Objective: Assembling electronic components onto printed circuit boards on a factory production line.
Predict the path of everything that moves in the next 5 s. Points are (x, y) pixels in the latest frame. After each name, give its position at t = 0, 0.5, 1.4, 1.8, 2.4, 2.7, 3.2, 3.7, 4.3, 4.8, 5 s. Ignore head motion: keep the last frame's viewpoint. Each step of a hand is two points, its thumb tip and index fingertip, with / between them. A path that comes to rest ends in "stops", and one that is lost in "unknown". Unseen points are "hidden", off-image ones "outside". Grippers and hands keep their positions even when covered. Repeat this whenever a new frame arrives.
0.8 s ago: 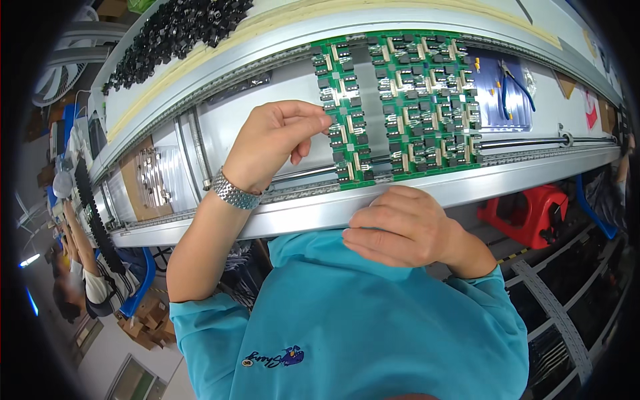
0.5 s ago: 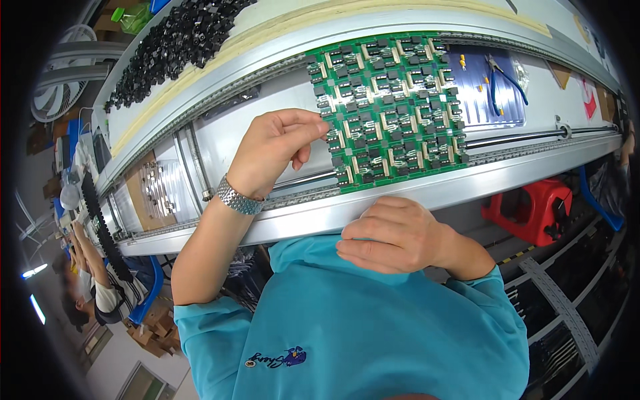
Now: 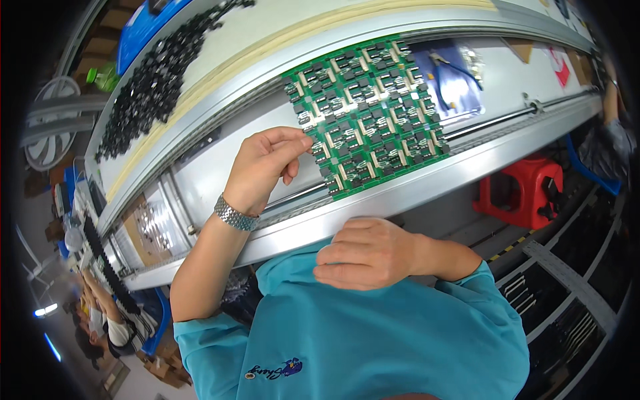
narrow green circuit board with black components: (316, 135) (401, 101) (499, 78) (510, 85) hidden hidden hidden hidden hidden hidden hidden
group of three green circuit boards: (381, 113) (456, 83) (527, 74) (536, 81) (564, 73) stops
narrow green circuit board with connectors: hidden hidden hidden hidden (97, 267) (97, 267) (107, 246) (107, 249) (102, 261) (158, 203) (227, 181)
left hand: (307, 145)/(309, 142) (392, 101)/(390, 106) (497, 76)/(493, 79) (510, 82)/(505, 86) (405, 156)/(407, 115) (159, 182)/(155, 160) (108, 259)/(111, 259) (101, 255)/(104, 255) (94, 266)/(95, 265) (151, 214)/(157, 209) (220, 189)/(231, 187)
right hand: (325, 265)/(327, 266) (363, 250)/(366, 248) (455, 246)/(459, 242) (463, 246)/(467, 243) (359, 169)/(345, 163) (261, 158)/(247, 156) (290, 103)/(286, 100) (293, 104)/(291, 101) (290, 120)/(287, 116) (221, 40)/(215, 27) unknown

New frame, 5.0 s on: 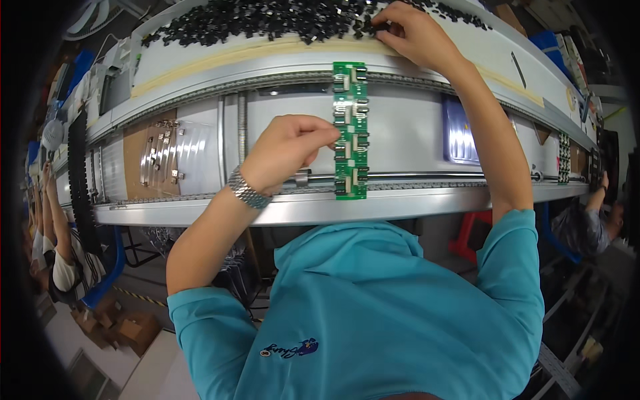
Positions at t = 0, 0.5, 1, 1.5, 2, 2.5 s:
narrow green circuit board with connectors: (351, 130) (368, 131) stops
left hand: (329, 135)/(333, 139) (353, 137)/(355, 141) (351, 135)/(353, 138) (338, 131)/(339, 132) (362, 47)/(361, 45) (334, 75)/(337, 61)

